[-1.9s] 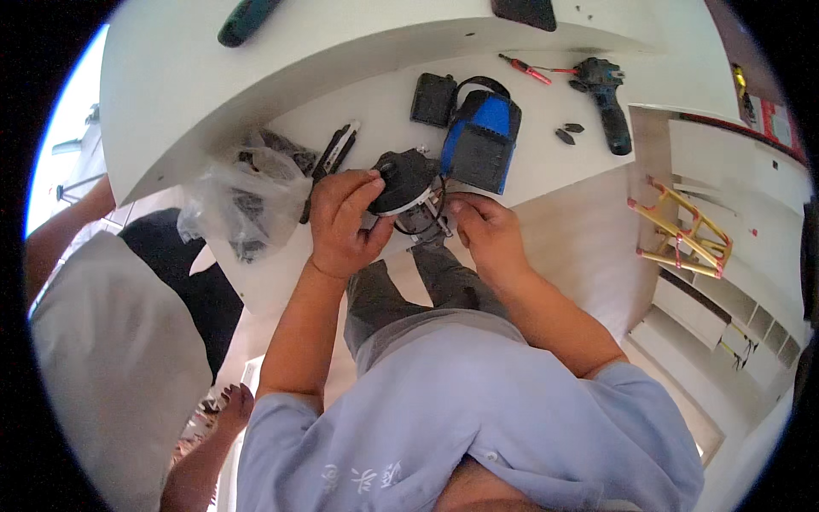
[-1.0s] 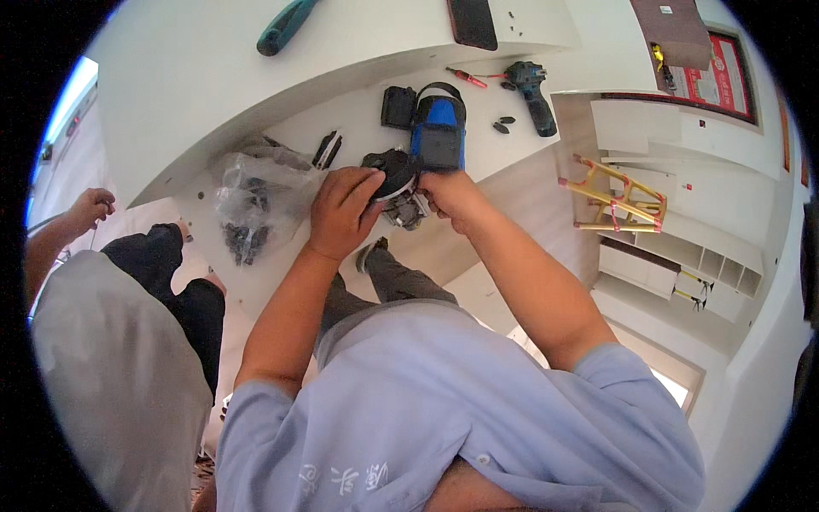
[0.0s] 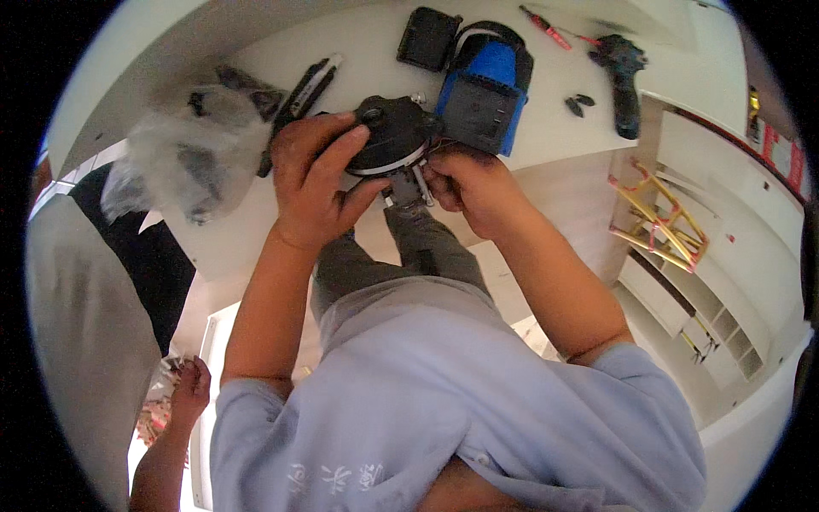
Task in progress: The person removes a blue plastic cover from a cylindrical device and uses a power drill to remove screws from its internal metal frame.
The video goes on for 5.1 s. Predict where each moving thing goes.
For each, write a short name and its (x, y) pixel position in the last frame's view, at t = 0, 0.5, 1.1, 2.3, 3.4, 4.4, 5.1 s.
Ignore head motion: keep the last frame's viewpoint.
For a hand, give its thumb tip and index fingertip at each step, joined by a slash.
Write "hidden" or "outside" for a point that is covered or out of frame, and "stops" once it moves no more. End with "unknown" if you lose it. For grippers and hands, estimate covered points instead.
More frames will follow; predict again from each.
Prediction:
laser level core with round black base and metal frame: (393, 145) (358, 160) (356, 162) (365, 163) (369, 165) stops
left hand: (383, 178)/(363, 130) (362, 199)/(293, 149) (365, 201)/(312, 152) (420, 197)/(311, 137) (410, 194)/(321, 142) (409, 189)/(328, 138) (410, 185)/(333, 137)
right hand: (428, 157)/(428, 168) (405, 186)/(404, 202) (403, 183)/(404, 202) (405, 170)/(409, 190) (402, 180)/(407, 187) (406, 184)/(414, 180) (409, 185)/(412, 175)

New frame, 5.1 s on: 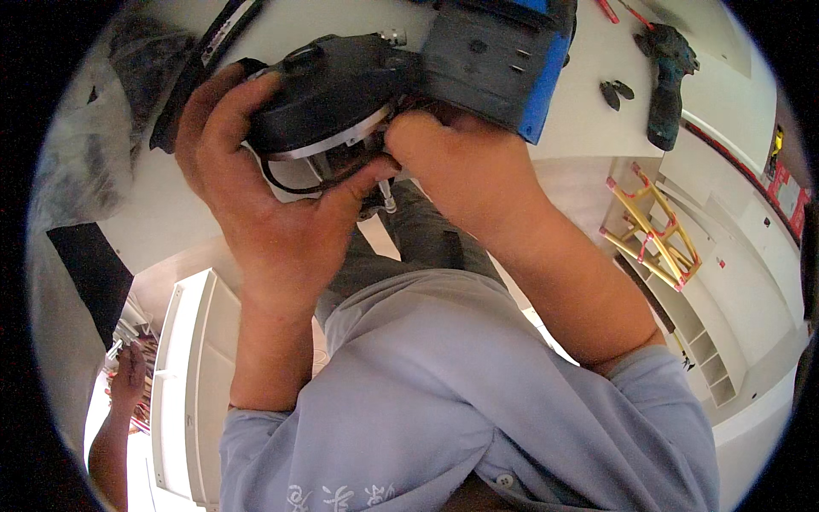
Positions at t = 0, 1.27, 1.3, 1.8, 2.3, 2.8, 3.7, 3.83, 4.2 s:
laser level core with round black base and metal frame: (330, 115) (311, 122) (311, 121) (323, 112) (327, 114) (324, 114) (325, 110) (327, 108) (329, 104)
left hand: (384, 157)/(263, 72) (367, 167)/(231, 82) (365, 168)/(228, 84) (359, 154)/(243, 73) (356, 140)/(242, 67) (354, 135)/(241, 67) (349, 134)/(243, 62) (350, 134)/(245, 62) (357, 134)/(251, 62)
right hand: (382, 157)/(389, 142) (392, 161)/(386, 142) (390, 157)/(382, 137) (382, 165)/(378, 138) (379, 152)/(388, 139) (391, 144)/(397, 137) (390, 148)/(398, 139) (391, 148)/(396, 137) (396, 139)/(398, 121)

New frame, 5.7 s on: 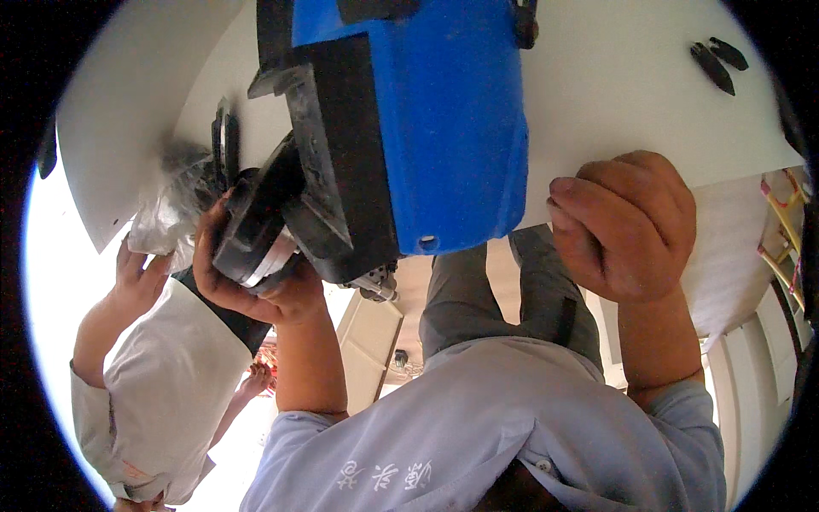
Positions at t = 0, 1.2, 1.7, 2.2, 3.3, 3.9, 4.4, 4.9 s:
laser level core with round black base and metal frame: (271, 237) (245, 220) (287, 205) (339, 175) (367, 153) (357, 167) (350, 177) (357, 168)
left hand: (264, 299)/(196, 235) (252, 293)/(236, 233) (298, 283)/(258, 240) (347, 199)/(258, 201) (349, 184)/(273, 134) (350, 190)/(244, 133) (370, 201)/(239, 141) (370, 191)/(249, 136)
right hand: (556, 202)/(560, 188) (525, 167)/(529, 154) (544, 164)/(549, 148) (562, 152)/(569, 148) (594, 77)/(596, 76) (592, 85)/(596, 77) (575, 128)/(579, 115) (568, 132)/(577, 112)

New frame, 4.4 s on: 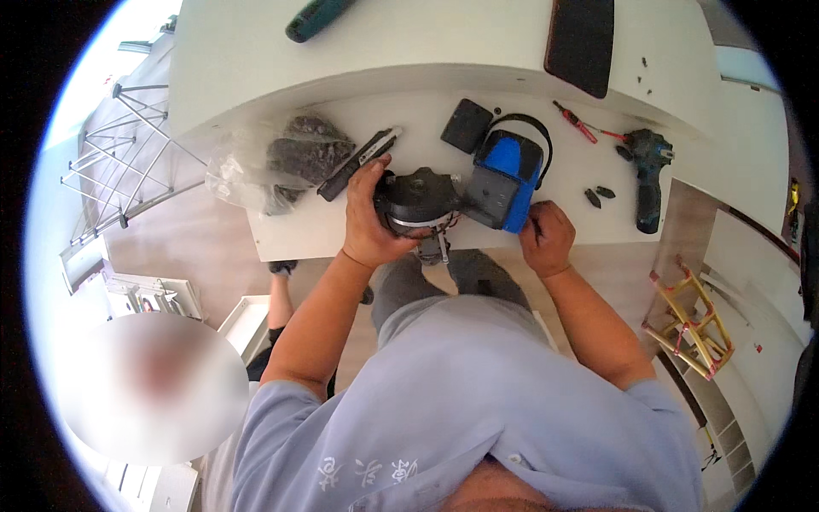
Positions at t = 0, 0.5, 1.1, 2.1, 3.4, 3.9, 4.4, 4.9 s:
laser level core with round black base and metal frame: (421, 211) (422, 208) (429, 197) (427, 195) (442, 198) (447, 227) (456, 242) (452, 242)
left hand: (426, 227)/(381, 162) (425, 223)/(378, 160) (373, 245)/(358, 193) (326, 244)/(329, 224) (401, 174)/(398, 162) (408, 236)/(394, 181) (445, 268)/(428, 199) (438, 269)/(427, 201)
right hand: (524, 220)/(528, 215) (520, 221)/(526, 213) (476, 261)/(481, 253) (429, 237)/(453, 211) (487, 195)/(473, 195) (485, 215)/(474, 209) (491, 228)/(478, 216) (491, 228)/(478, 211)

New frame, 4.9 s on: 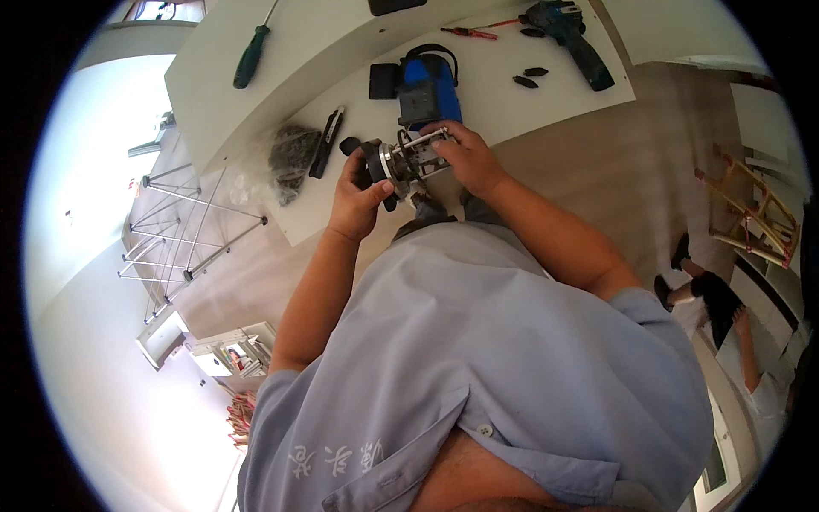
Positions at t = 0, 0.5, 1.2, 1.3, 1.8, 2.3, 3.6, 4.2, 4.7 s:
left hand: (391, 184)/(380, 145) (391, 185)/(380, 139) (362, 157)/(378, 142) (362, 155)/(378, 144) (380, 173)/(377, 138) (382, 178)/(373, 138) (404, 195)/(380, 143) (396, 189)/(381, 146) (391, 184)/(381, 148)
right hand: (436, 143)/(424, 136) (438, 143)/(424, 135) (425, 129)/(422, 142) (426, 126)/(422, 142) (424, 136)/(429, 145) (426, 151)/(423, 138) (434, 150)/(428, 138) (431, 156)/(423, 140) (429, 160)/(422, 141)

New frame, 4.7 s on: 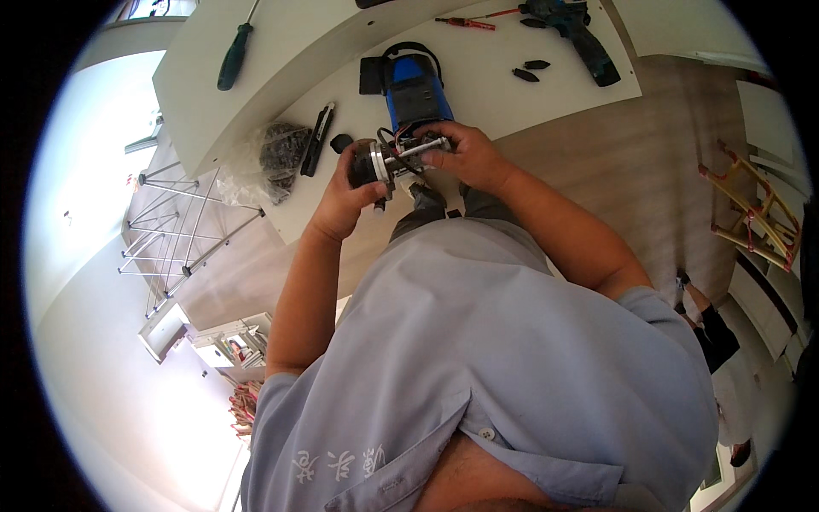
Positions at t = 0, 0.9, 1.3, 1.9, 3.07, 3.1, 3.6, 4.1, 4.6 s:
laser level core with round black base and metal frame: (392, 159) (391, 163) (395, 168) (395, 169) (386, 169) (385, 169) (380, 183) (365, 203) (365, 209)
blue and black plastic cover with strap: (416, 91) (413, 98) (413, 102) (418, 107) (407, 110) (406, 110) (397, 104) stops
left hand: (382, 185)/(374, 145) (387, 196)/(369, 139) (391, 203)/(376, 144) (394, 204)/(377, 144) (367, 193)/(381, 138) (364, 190)/(381, 138) (339, 172)/(391, 156) (333, 182)/(370, 170) (340, 172)/(374, 173)
right hand: (423, 158)/(415, 138) (437, 131)/(426, 136) (424, 144)/(415, 148) (416, 151)/(416, 147) (410, 163)/(416, 159) (409, 163)/(417, 162) (408, 151)/(407, 156) (431, 171)/(426, 163) (417, 201)/(409, 156)

